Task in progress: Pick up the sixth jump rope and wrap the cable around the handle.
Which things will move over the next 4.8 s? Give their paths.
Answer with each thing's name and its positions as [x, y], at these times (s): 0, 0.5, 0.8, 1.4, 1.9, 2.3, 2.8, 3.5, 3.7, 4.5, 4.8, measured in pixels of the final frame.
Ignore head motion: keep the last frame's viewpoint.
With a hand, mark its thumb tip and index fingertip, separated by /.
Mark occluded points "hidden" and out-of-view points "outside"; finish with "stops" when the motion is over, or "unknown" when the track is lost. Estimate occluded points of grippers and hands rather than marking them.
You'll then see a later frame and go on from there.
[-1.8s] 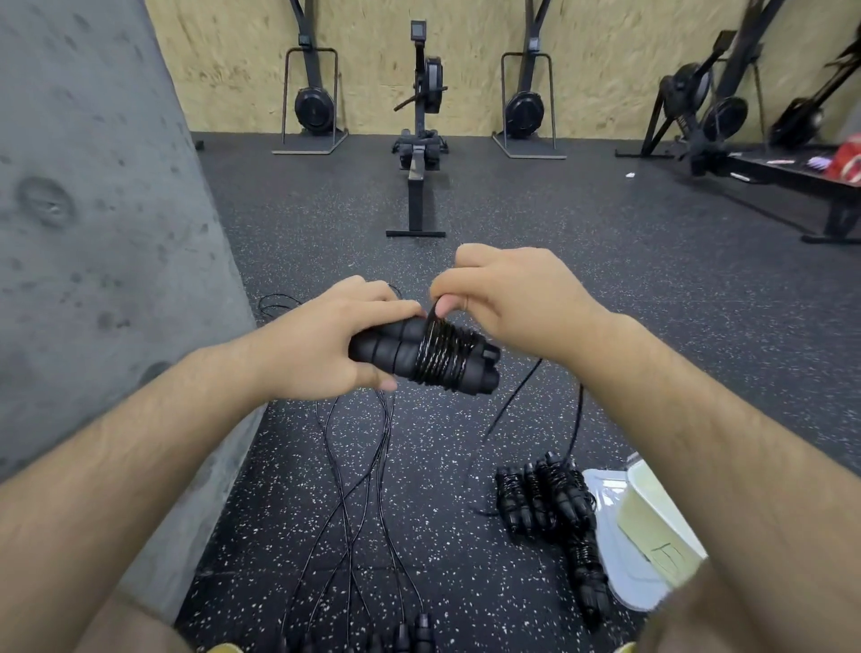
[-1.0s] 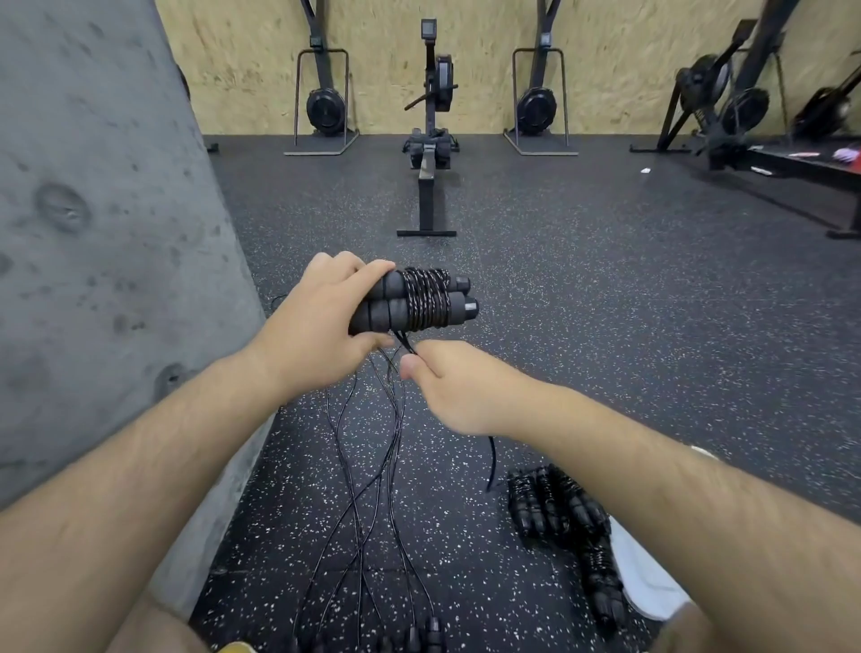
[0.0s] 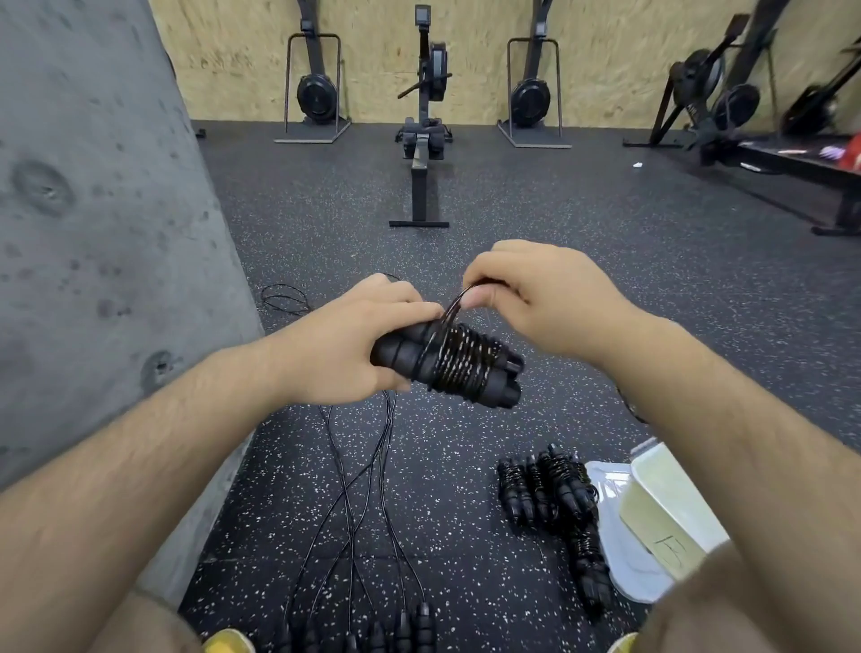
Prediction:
black jump rope with foam handles: [447, 359] [451, 281] [425, 279] [406, 299] [406, 335] [462, 343] [440, 261] [411, 248] [407, 231] [390, 217] [383, 212]
left hand: [413, 386]/[443, 321] [444, 340]/[423, 256] [416, 333]/[390, 246] [388, 338]/[381, 257] [382, 352]/[410, 310] [426, 370]/[448, 308] [422, 311]/[402, 244] [414, 293]/[415, 208] [406, 269]/[423, 207] [379, 238]/[396, 192] [376, 239]/[385, 186]
right hand: [461, 287]/[465, 290] [426, 347]/[412, 366] [397, 337]/[391, 358] [400, 372]/[418, 389] [410, 310]/[417, 316] [462, 266]/[462, 278] [433, 301]/[423, 311] [419, 294]/[418, 300] [417, 276]/[427, 270] [406, 272]/[385, 218] [400, 281]/[382, 223]

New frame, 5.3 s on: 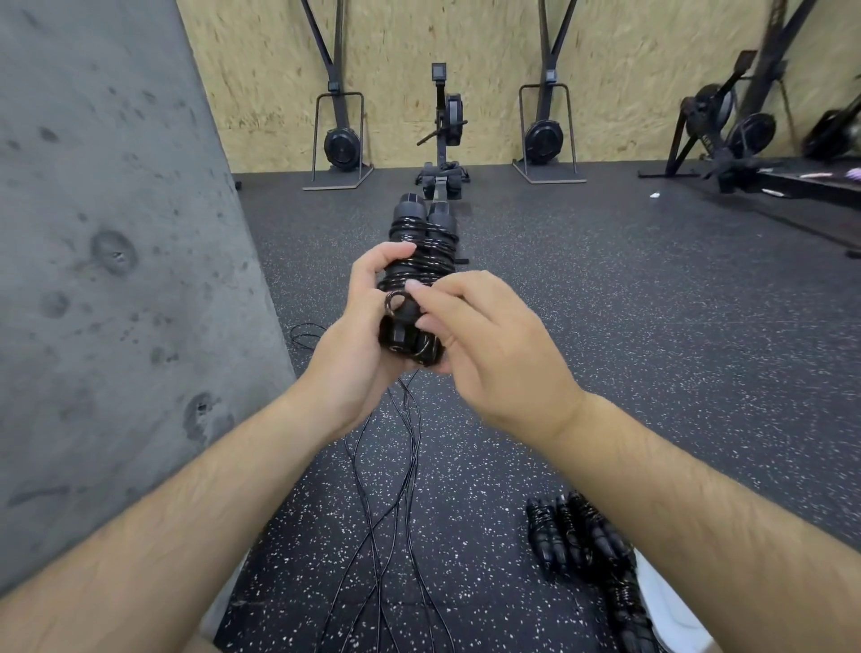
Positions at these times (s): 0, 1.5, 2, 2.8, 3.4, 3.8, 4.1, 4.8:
black jump rope with foam handles: [417, 273] [410, 273] [420, 280] [431, 275] [448, 282] [447, 280] [463, 277] [460, 285]
left hand: [402, 293]/[418, 255] [407, 339]/[408, 250] [419, 330]/[416, 250] [428, 346]/[430, 254] [459, 367]/[453, 274] [428, 360]/[453, 278] [438, 365]/[478, 278] [469, 368]/[440, 268]
right hand: [438, 311]/[424, 278] [445, 323]/[442, 329] [451, 323]/[446, 329] [434, 321]/[415, 318] [437, 329]/[435, 345] [422, 350]/[433, 349] [437, 345]/[448, 334] [454, 338]/[478, 340]

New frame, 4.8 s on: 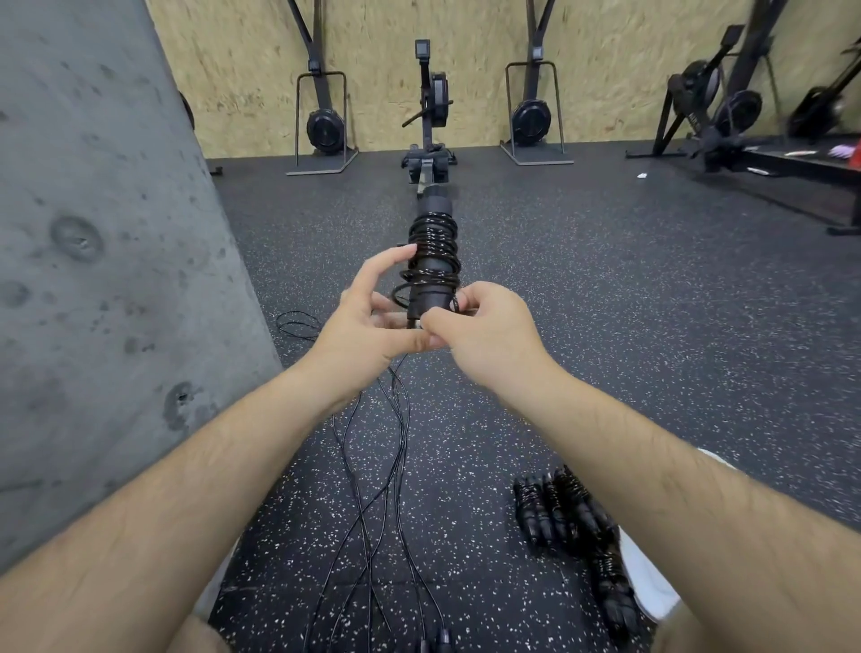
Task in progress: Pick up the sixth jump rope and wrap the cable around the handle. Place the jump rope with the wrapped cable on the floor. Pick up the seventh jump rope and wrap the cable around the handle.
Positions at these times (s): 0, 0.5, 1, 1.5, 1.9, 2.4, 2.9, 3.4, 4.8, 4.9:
black jump rope with foam handles: [433, 263] [417, 274] [472, 297] [558, 412] [563, 575] [569, 587] [576, 601] stops
black jump rope with foam handles: [433, 641] [433, 641] [433, 641] [433, 641] [433, 641] [433, 641] [433, 641] outside outside outside
left hand: [445, 348]/[414, 246] [452, 348]/[437, 257] [468, 339]/[469, 273] [569, 447]/[567, 399] [568, 598]/[564, 554] [569, 615]/[567, 578] [527, 498]/[530, 489] [439, 606]/[427, 602] [453, 493]/[457, 509] [458, 485]/[463, 504]
right hand: [430, 317]/[453, 319] [444, 328]/[454, 278] [498, 332]/[479, 265] [589, 449]/[572, 398] [576, 588]/[569, 547] [579, 602]/[575, 569] [525, 492]/[529, 494] [446, 602]/[440, 590] [464, 495]/[462, 510] [473, 489]/[471, 506]

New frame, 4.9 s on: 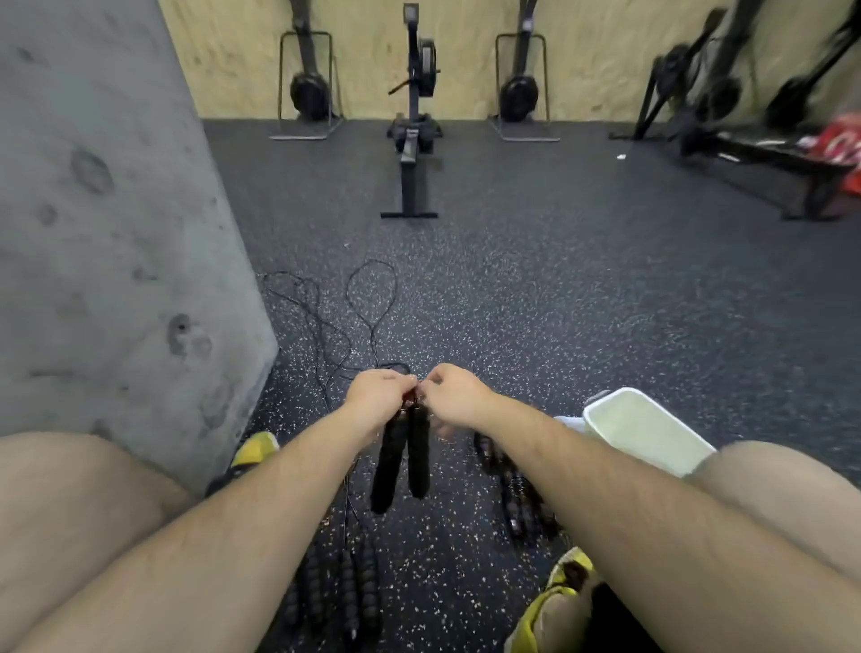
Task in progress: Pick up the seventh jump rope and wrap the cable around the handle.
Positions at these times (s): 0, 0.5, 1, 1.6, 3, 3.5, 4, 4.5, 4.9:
black jump rope with foam handles: [404, 450] [398, 438] [386, 298] [376, 321] [388, 288] [388, 265] [363, 254] [336, 235] [307, 245]
left hand: [415, 381]/[419, 395] [413, 388]/[419, 397] [404, 286]/[408, 295] [407, 312]/[410, 313] [405, 327]/[409, 286] [411, 312]/[397, 281] [404, 299]/[392, 248] [386, 280]/[368, 243] [355, 279]/[343, 233]
right hand: [426, 382]/[424, 396] [408, 327]/[400, 329] [391, 267]/[393, 285] [399, 283]/[400, 299] [426, 338]/[422, 303] [407, 307]/[420, 279] [395, 294]/[407, 268] [330, 337]/[346, 304] [309, 315]/[307, 333]

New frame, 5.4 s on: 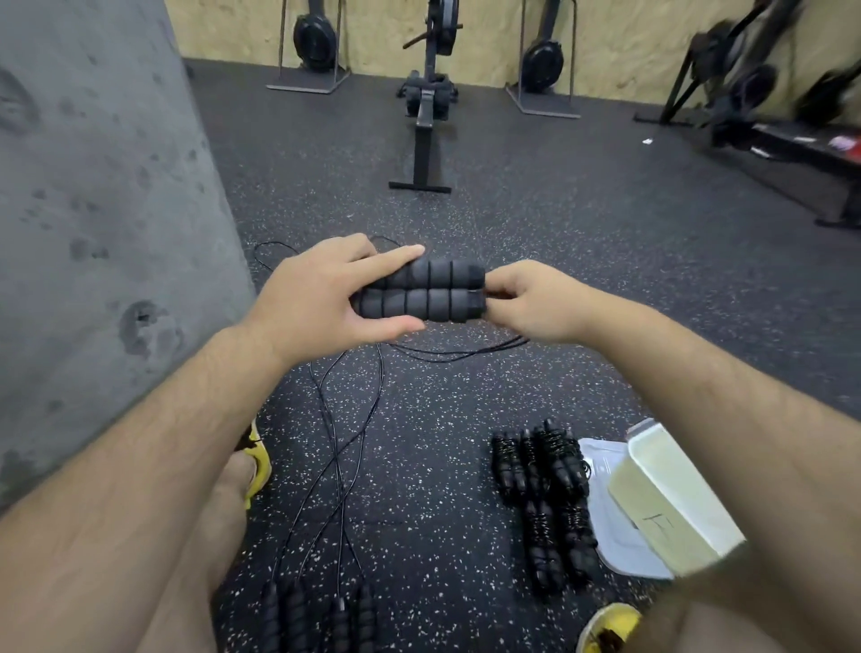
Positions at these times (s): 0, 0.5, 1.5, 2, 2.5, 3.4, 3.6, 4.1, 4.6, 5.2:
black jump rope with foam handles: [414, 292] [434, 294] [433, 302] [455, 328] [480, 310] [406, 284] [425, 323] [471, 320] [407, 258] [411, 298]
left hand: [415, 320]/[417, 246] [432, 326]/[435, 254] [435, 332]/[430, 269] [458, 362]/[449, 290] [488, 350]/[462, 291] [418, 313]/[387, 263] [436, 349]/[410, 299] [485, 354]/[474, 288] [423, 287]/[388, 254] [421, 326]/[402, 275]
right hand: [475, 310]/[487, 323] [481, 296]/[519, 318] [493, 281]/[488, 289] [511, 266]/[501, 277] [500, 291]/[490, 295] [452, 338]/[478, 358] [477, 305]/[488, 310] [510, 273]/[488, 273] [422, 328]/[419, 346] [464, 318]/[486, 337]

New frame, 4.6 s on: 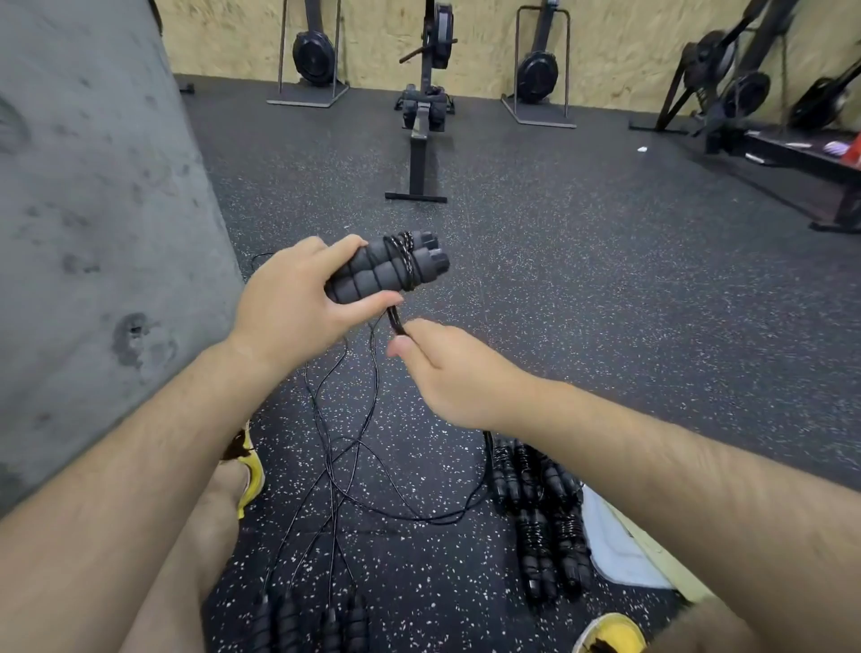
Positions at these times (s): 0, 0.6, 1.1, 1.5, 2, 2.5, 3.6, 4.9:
black jump rope with foam handles: [382, 269] [386, 308] [421, 349] [442, 324] [414, 301] [390, 304] [444, 323] [454, 358]
left hand: [397, 298]/[365, 265] [398, 335]/[381, 286] [424, 381]/[419, 324] [445, 364]/[444, 298] [405, 338]/[405, 275] [383, 338]/[383, 274] [429, 369]/[430, 293] [432, 388]/[457, 320]
right hand: [397, 337]/[396, 355] [436, 327]/[458, 345] [451, 305]/[433, 312] [464, 344]/[447, 346] [422, 328]/[422, 359] [437, 350]/[467, 375] [464, 354]/[457, 369] [467, 285]/[465, 294]

